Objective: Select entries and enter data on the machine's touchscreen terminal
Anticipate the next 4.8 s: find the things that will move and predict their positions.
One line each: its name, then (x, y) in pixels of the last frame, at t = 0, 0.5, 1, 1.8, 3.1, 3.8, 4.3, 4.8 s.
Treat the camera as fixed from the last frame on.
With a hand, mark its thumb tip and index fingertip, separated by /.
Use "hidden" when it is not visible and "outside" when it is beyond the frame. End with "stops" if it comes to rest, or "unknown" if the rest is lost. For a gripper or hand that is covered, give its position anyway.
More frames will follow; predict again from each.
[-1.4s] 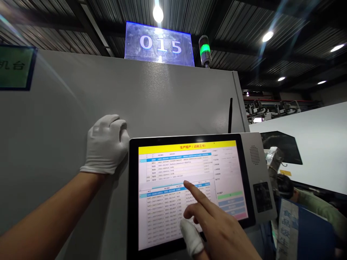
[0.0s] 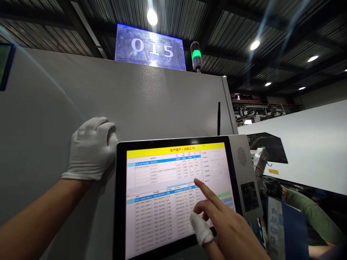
right hand: (207, 223)/(197, 217) (208, 225)/(197, 218) (207, 219)/(200, 219) (206, 220)/(200, 220) (211, 226)/(200, 221) (209, 223)/(200, 220) (209, 219)/(202, 219) (207, 232)/(196, 225)

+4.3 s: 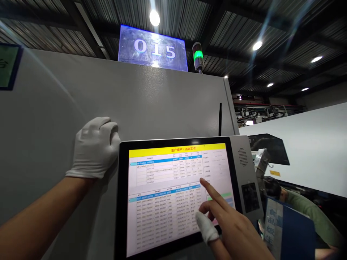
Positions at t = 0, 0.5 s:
right hand: (209, 219)/(202, 219) (208, 232)/(197, 225)

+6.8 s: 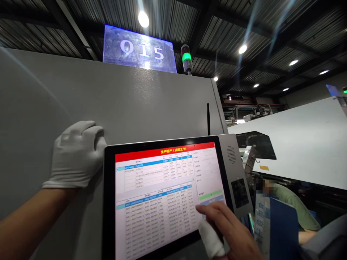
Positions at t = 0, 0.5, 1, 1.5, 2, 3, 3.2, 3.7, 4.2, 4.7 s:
right hand: (208, 232)/(197, 211) (193, 222)/(186, 195) (192, 224)/(187, 196) (192, 226)/(185, 197) (189, 225)/(184, 199) (184, 218)/(175, 190) (182, 218)/(175, 189) (168, 223)/(163, 192) (164, 229)/(158, 194) (166, 230)/(159, 194)

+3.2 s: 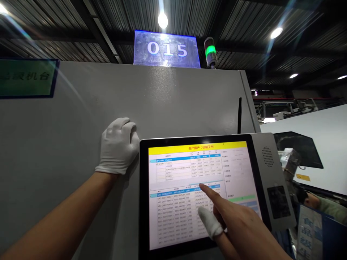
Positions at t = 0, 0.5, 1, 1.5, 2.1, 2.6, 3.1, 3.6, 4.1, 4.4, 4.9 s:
right hand: (211, 214)/(202, 184) (197, 216)/(190, 185) (193, 220)/(186, 186) (195, 222)/(187, 186) (193, 222)/(185, 187) (191, 221)/(183, 187) (188, 220)/(181, 186) (193, 222)/(183, 187) (199, 220)/(190, 185) (205, 217)/(197, 184) (200, 218)/(194, 184)

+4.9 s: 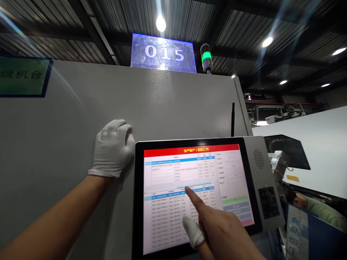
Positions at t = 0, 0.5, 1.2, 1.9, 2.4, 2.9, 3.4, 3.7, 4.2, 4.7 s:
right hand: (195, 221)/(189, 187) (181, 225)/(174, 190) (181, 231)/(174, 189) (180, 227)/(171, 190) (176, 231)/(166, 191) (177, 230)/(167, 190) (177, 231)/(166, 191) (176, 234)/(164, 191) (165, 244)/(158, 193) (163, 244)/(156, 194)

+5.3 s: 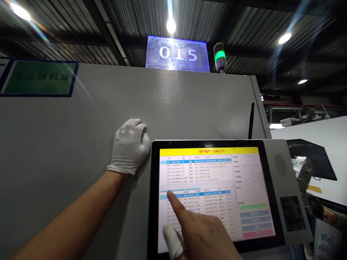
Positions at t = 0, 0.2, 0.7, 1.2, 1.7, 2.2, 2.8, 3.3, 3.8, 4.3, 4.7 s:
right hand: (177, 244)/(171, 191) (175, 242)/(171, 191) (180, 242)/(172, 192) (179, 235)/(172, 197) (200, 222)/(198, 190) (203, 222)/(201, 189) (219, 219)/(214, 186) (222, 219)/(216, 186) (223, 221)/(219, 187) (229, 219)/(224, 186) (229, 219)/(224, 186)

